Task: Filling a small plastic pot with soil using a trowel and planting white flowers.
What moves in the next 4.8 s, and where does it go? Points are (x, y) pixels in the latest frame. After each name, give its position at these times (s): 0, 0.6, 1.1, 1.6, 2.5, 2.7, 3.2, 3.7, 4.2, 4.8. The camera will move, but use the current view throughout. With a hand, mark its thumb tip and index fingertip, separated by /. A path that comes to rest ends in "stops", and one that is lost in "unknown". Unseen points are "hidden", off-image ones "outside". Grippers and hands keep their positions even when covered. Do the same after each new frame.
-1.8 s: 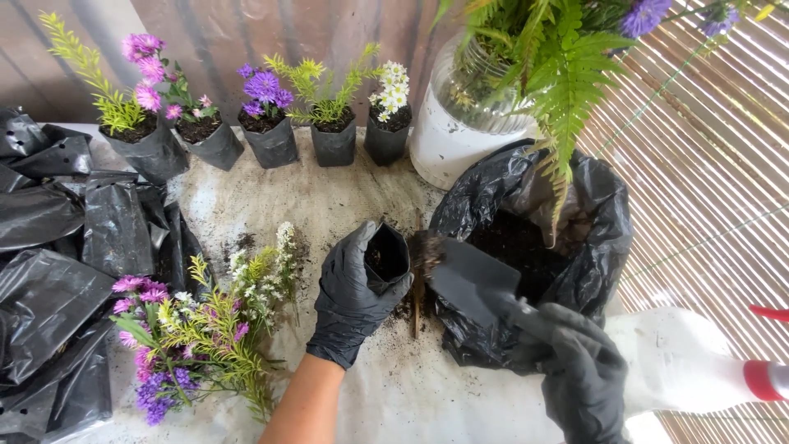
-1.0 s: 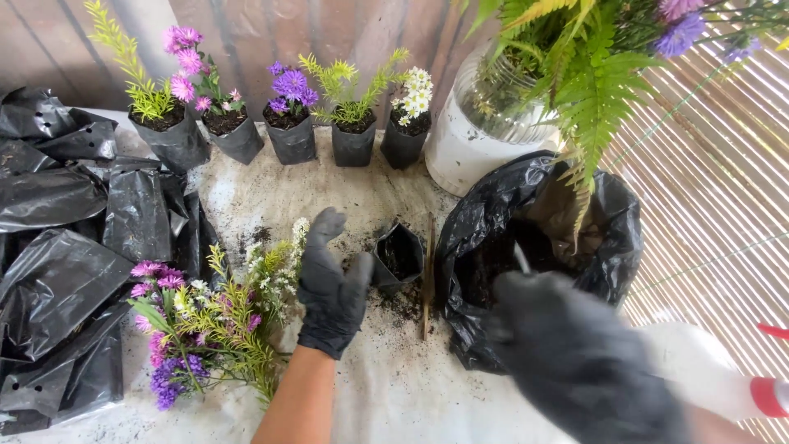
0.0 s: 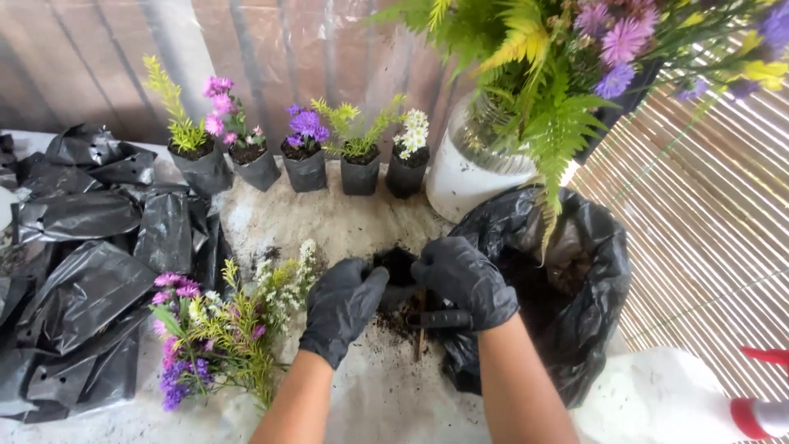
small black plastic pot: (396, 274) (383, 271) (391, 275) (389, 277) (382, 266) (381, 264) (379, 264) stops
thin wooden stick: (420, 314) (420, 314) (420, 314) (420, 314) (420, 314) (421, 274) (422, 245) (390, 254) (381, 252) (384, 255)
left hand: (392, 255)/(372, 271) (382, 256)/(361, 276) (379, 260)/(361, 287) (378, 257)/(364, 275) (393, 281)/(385, 251) (391, 284)/(382, 254) (390, 283)/(387, 276) (389, 283)/(385, 273) (389, 278)/(377, 261) (390, 272)/(373, 249)
right hand: (409, 268)/(423, 271) (410, 260)/(420, 269) (410, 257)/(432, 274) (422, 257)/(430, 265) (436, 308)/(442, 305) (410, 317)/(403, 305) (456, 230)/(468, 203) (396, 233)/(395, 197) (386, 238)/(384, 209) (384, 240)/(386, 209)

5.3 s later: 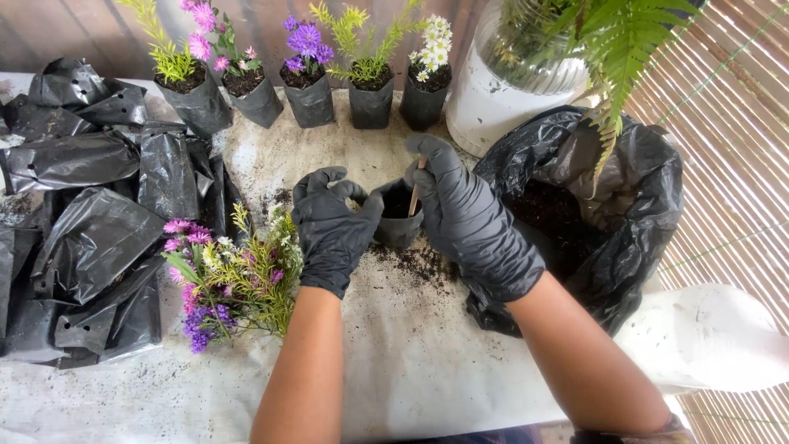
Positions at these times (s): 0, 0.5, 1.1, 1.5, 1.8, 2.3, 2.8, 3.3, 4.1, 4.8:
black garden trowel: (520, 234) (520, 234) (520, 234) (520, 234) (520, 234) (520, 234) hidden hidden (472, 222) (592, 291)
small black plastic pot: (397, 213) (393, 193) (404, 195) (402, 200) (399, 204) (399, 201) (401, 200) (394, 196) (401, 191) (399, 198)
thin wooden stick: (417, 186) (406, 153) (401, 148) (400, 151) (411, 171) (417, 194) (422, 213) (414, 223) (423, 213) (423, 213)
left hand: (388, 199)/(363, 198) (369, 188)/(364, 196) (394, 196)/(387, 167) (400, 214)/(389, 177) (379, 209)/(369, 177) (381, 198)/(362, 201) (390, 197)/(362, 217) (371, 157)/(341, 194) (422, 186)/(380, 178) (483, 236)/(443, 205)
right hand: (421, 169)/(411, 138) (422, 130)/(399, 115) (403, 137)/(400, 98) (412, 126)/(404, 107) (441, 130)/(424, 118) (474, 203)/(459, 188) (426, 201)/(434, 204) (408, 175)/(427, 188) (462, 212)/(472, 207) (568, 304)/(580, 303)

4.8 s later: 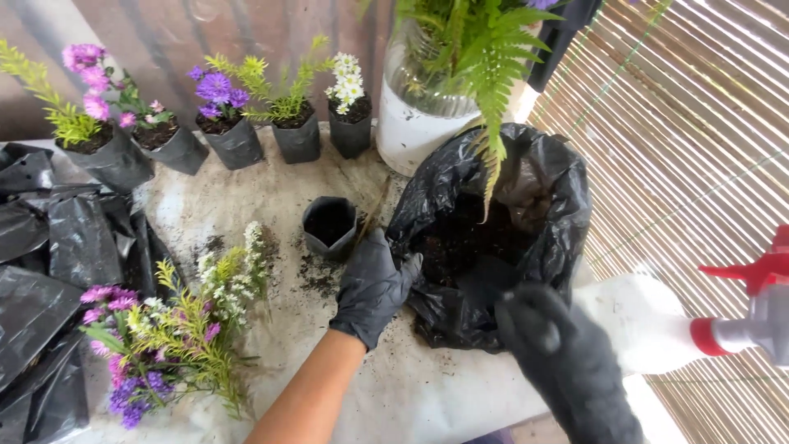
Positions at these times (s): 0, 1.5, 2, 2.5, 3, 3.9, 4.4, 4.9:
black garden trowel: (508, 300) (528, 316) (438, 285) (369, 215) (517, 288) (505, 303) (512, 305) (411, 273)
left hand: (418, 255)/(379, 229) (412, 250)/(418, 215) (270, 259)/(258, 226) (294, 265)/(282, 221) (301, 265)/(294, 222) (302, 265)/(296, 220) (301, 263)/(294, 221) (295, 265)/(288, 223)
right hand: (495, 312)/(506, 310) (536, 348)/(537, 327) (456, 316)/(450, 290) (400, 207)/(392, 198) (515, 311)/(517, 286) (515, 330)/(516, 313) (529, 344)/(531, 322) (431, 299)/(422, 281)

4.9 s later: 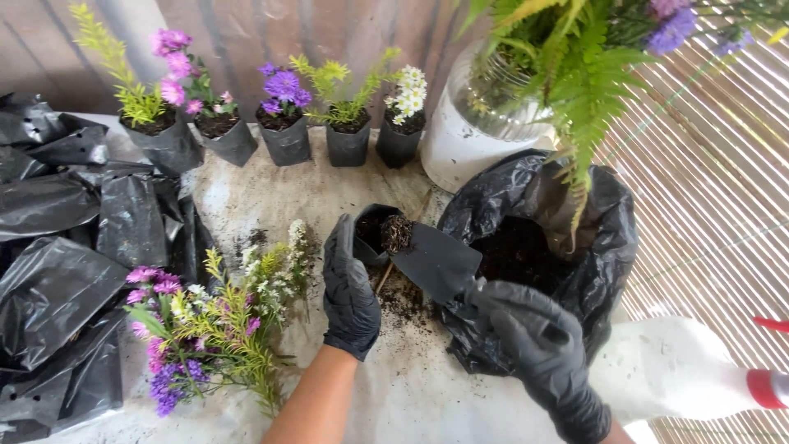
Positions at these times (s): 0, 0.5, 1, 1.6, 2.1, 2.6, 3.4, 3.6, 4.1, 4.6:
black garden trowel: (471, 287) (455, 231) (565, 364) (530, 329) (550, 330) (459, 274) (596, 343) (579, 343) (545, 316) (539, 302)
left hand: (354, 266)/(346, 223) (354, 267)/(349, 224) (353, 266)/(346, 224) (353, 266)/(346, 224) (354, 263)/(345, 223) (352, 264)/(346, 223) (354, 263)/(347, 222) (357, 263)/(350, 221) (361, 262)/(347, 221) (399, 258)/(344, 213)
right hand: (495, 316)/(484, 297) (501, 212)/(482, 223) (588, 374)/(575, 367) (532, 359)/(537, 339) (561, 370)/(565, 355) (481, 293)/(471, 284) (595, 377)/(603, 353) (576, 377)/(585, 353) (556, 347)/(555, 334) (570, 346)/(564, 321)

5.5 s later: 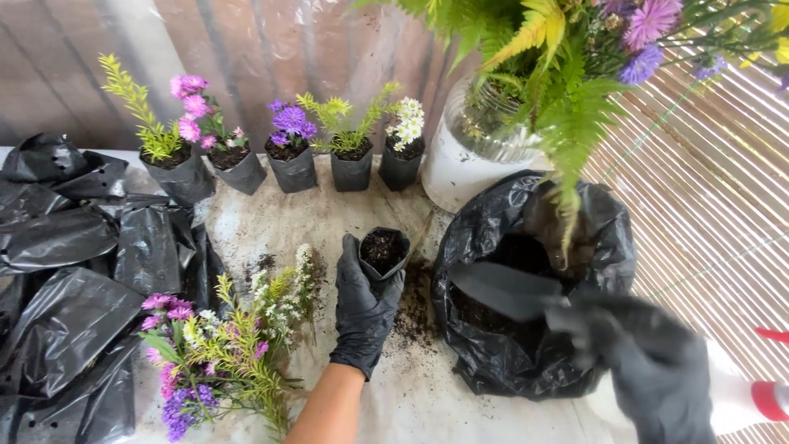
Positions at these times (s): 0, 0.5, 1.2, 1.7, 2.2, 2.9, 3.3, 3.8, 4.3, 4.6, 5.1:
black garden trowel: (552, 306) (545, 360) (559, 344) (481, 300) (468, 254) (561, 293) (554, 298) (563, 348) (575, 350) (550, 329) (464, 270)
right hand: (587, 310)/(567, 303) (570, 387)/(563, 374) (583, 388)/(583, 369) (512, 314)/(500, 306) (523, 237)/(502, 254) (556, 316)/(551, 325) (555, 332)/(559, 307) (575, 382)/(575, 365) (596, 385)/(598, 376) (587, 373)/(586, 351) (489, 273)/(482, 263)

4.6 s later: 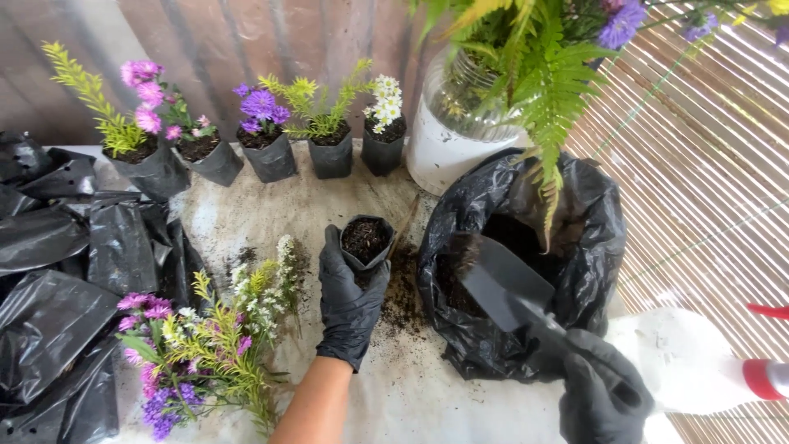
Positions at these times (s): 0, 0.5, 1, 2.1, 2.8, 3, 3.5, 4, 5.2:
black garden trowel: (535, 314) (441, 258) (406, 223) (526, 330) (516, 316) (469, 291) (429, 234) (531, 289) (526, 317)
left hand: (383, 264)/(333, 229) (383, 263)/(329, 229) (397, 259)/(326, 226) (390, 267)/(333, 233) (386, 267)/(318, 235) (385, 269)/(325, 235) (388, 258)/(317, 230) (388, 263)/(359, 229) (389, 265)/(328, 229)
right hand: (572, 358)/(572, 336) (467, 261)/(461, 250) (425, 169)/(434, 192) (550, 362)/(551, 350) (561, 358)/(557, 336) (512, 305)/(500, 291) (470, 194)/(466, 219) (578, 291)/(560, 285) (566, 360)/(559, 338)

